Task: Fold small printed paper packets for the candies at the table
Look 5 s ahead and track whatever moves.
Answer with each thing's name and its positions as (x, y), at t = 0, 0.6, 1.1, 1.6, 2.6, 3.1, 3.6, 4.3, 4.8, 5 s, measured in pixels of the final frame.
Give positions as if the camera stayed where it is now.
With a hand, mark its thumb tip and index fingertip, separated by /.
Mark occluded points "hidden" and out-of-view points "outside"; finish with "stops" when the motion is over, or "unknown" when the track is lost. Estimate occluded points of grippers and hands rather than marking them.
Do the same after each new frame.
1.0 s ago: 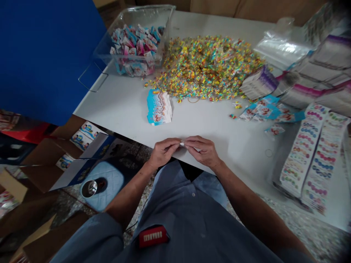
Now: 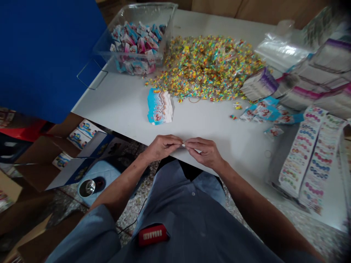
blue and white printed paper packet: hidden hidden (156, 117) (160, 122) (186, 138) (192, 137) (193, 138) (192, 144) stops
left hand: (180, 146)/(184, 147) (180, 149)/(184, 145) (159, 124)/(157, 115) (160, 121)/(157, 122) (199, 146)/(193, 134) (187, 139)/(183, 134) (190, 138)/(186, 134) (192, 145)/(193, 141) (191, 142)/(194, 140) (191, 142)/(194, 140)
right hand: (189, 149)/(183, 147) (189, 151)/(184, 149) (219, 134)/(219, 132) (198, 137)/(197, 134) (191, 144)/(187, 141) (191, 144)/(187, 139) (195, 136)/(191, 135) (198, 145)/(195, 141) (197, 142)/(194, 140) (198, 142)/(194, 140)

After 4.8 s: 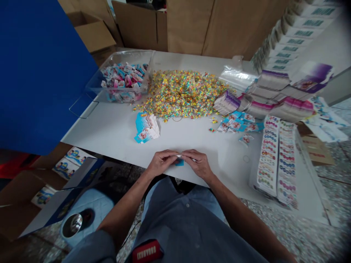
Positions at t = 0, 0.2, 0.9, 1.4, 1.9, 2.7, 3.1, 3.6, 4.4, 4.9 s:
blue and white printed paper packet: (179, 160) (179, 160) (180, 159) (202, 150) (229, 140) stops
blue and white printed paper packet: hidden hidden hidden (143, 136) (164, 143) (173, 153) (171, 157) (169, 157) (168, 158) (167, 160)
left hand: (177, 158)/(180, 155) (177, 158)/(180, 156) (177, 160)/(181, 157) (146, 140)/(141, 132) (161, 143)/(158, 145) (188, 161)/(180, 157) (184, 162)/(178, 157) (180, 162)/(174, 157) (175, 162)/(171, 156) (161, 161)/(165, 158)
right hand: (183, 158)/(180, 156) (183, 157)/(180, 155) (184, 161)/(179, 159) (213, 141)/(212, 138) (180, 154)/(177, 148) (179, 164)/(176, 158) (180, 155)/(176, 153) (172, 157)/(174, 155) (168, 158)/(170, 154) (169, 160)/(171, 157)

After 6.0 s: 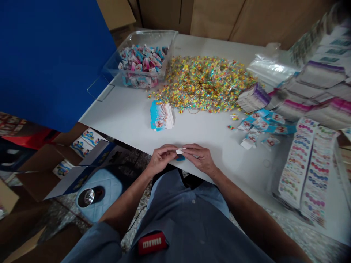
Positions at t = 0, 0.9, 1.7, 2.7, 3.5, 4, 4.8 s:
blue and white printed paper packet: hidden hidden hidden (193, 138) (189, 144) (189, 149) (191, 151)
left hand: (177, 155)/(179, 151) (178, 153)/(181, 151) (178, 154)/(179, 147) (191, 141)/(187, 140) (201, 149)/(193, 148) (184, 145)/(184, 139) (188, 148)/(184, 146)
right hand: (185, 156)/(181, 151) (185, 152)/(180, 151) (187, 154)/(183, 152) (199, 139)/(193, 142) (192, 154)/(190, 147) (190, 151)/(188, 149) (195, 147)/(190, 148)

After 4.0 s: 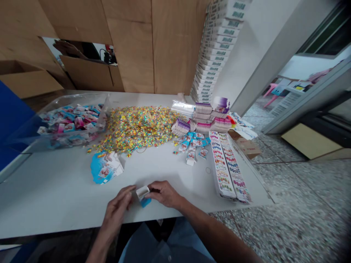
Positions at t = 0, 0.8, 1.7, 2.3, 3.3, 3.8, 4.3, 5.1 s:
blue and white printed paper packet: (144, 196) (146, 198) (146, 200) (146, 203) (147, 202) (148, 202) hidden hidden
blue and white printed paper packet: hidden hidden hidden hidden hidden hidden (106, 176) (143, 196)
left hand: (137, 195)/(138, 187) (142, 197)/(140, 194) (143, 200)/(146, 195) (143, 203)/(147, 199) (145, 201)/(147, 196) (145, 202)/(148, 197) (111, 179)/(104, 173) (148, 208)/(149, 185)
right hand: (145, 198)/(144, 196) (146, 192)/(146, 195) (148, 199)/(143, 196) (152, 201)/(145, 200) (153, 200)/(146, 200) (154, 203)/(148, 204) (169, 174)/(169, 171) (147, 196)/(145, 201)

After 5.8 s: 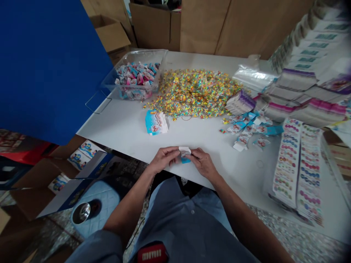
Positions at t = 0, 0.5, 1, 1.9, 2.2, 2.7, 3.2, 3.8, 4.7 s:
blue and white printed paper packet: hidden hidden hidden hidden hidden hidden (156, 127) (155, 127) (184, 156)
left hand: (182, 154)/(184, 150) (185, 155)/(183, 151) (189, 155)/(188, 152) (187, 156)/(189, 154) (187, 158)/(189, 155) (178, 148)/(178, 142) (157, 132)/(157, 126) (157, 131)/(155, 126) (189, 165)/(194, 153)
right hand: (187, 156)/(183, 154) (192, 155)/(187, 153) (192, 154)/(191, 153) (193, 156)/(189, 154) (195, 159)/(189, 156) (203, 151)/(201, 147) (208, 146)/(208, 143) (203, 148)/(202, 147) (190, 157)/(187, 161)

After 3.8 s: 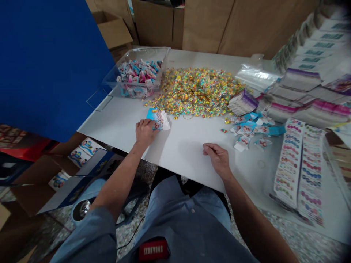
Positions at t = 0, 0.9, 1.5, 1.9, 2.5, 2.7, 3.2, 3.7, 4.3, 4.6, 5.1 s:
blue and white printed paper packet: (156, 125) (185, 154) (185, 152) (186, 153) (190, 155) (192, 155) (191, 155) (192, 156) (192, 157) (192, 157) (229, 137)
left hand: (158, 129)/(156, 124) (191, 163)/(196, 151) (183, 151)/(185, 146) (186, 152)/(184, 149) (188, 152)/(186, 150) (191, 153)/(189, 151) (192, 157)/(193, 152) (190, 155)/(193, 152) (190, 157)/(192, 153) (191, 155)/(193, 154) (160, 129)/(156, 120)
right hand: (205, 147)/(203, 146) (191, 155)/(188, 160) (189, 154)/(185, 153) (190, 157)/(186, 151) (194, 152)/(191, 152) (195, 151)/(193, 152) (197, 156)/(194, 152) (197, 155)/(193, 151) (198, 157)/(193, 152) (198, 159)/(193, 155) (223, 139)/(222, 136)

